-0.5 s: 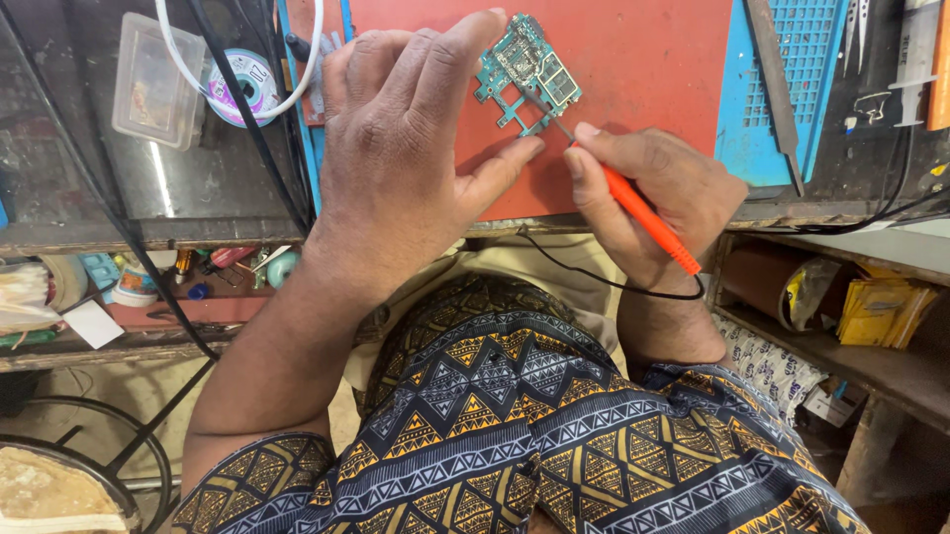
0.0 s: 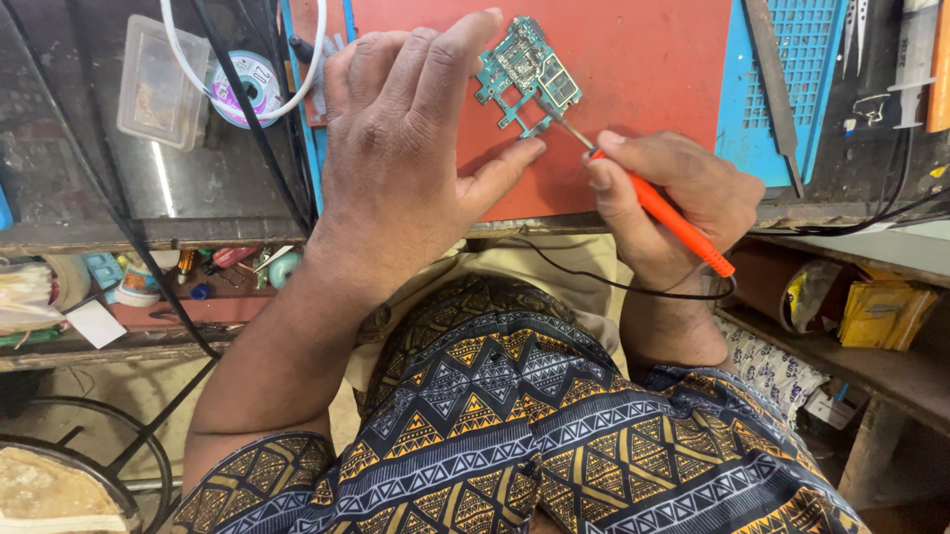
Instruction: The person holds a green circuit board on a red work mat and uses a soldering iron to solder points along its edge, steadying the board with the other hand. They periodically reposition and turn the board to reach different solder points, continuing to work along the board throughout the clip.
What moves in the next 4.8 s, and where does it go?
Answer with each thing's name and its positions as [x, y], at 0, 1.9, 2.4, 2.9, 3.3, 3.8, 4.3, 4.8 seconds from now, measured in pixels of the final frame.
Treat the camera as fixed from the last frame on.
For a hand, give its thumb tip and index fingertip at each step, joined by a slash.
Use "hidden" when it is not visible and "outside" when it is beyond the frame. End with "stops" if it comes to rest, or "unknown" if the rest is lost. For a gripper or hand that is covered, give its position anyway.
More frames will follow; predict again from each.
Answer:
green circuit board: [527, 74] [546, 162] [553, 174] [546, 151] [561, 114] [567, 91] stops
orange-handled soldering iron: [653, 202] hidden hidden outside [637, 257] [656, 223] [669, 211] [661, 224]
left hand: [524, 150]/[485, 33] [537, 233]/[516, 114] [502, 228]/[515, 90] [521, 204]/[498, 80] [533, 192]/[514, 47] [519, 152]/[528, 20] [521, 143]/[535, 14] [525, 145]/[538, 16]

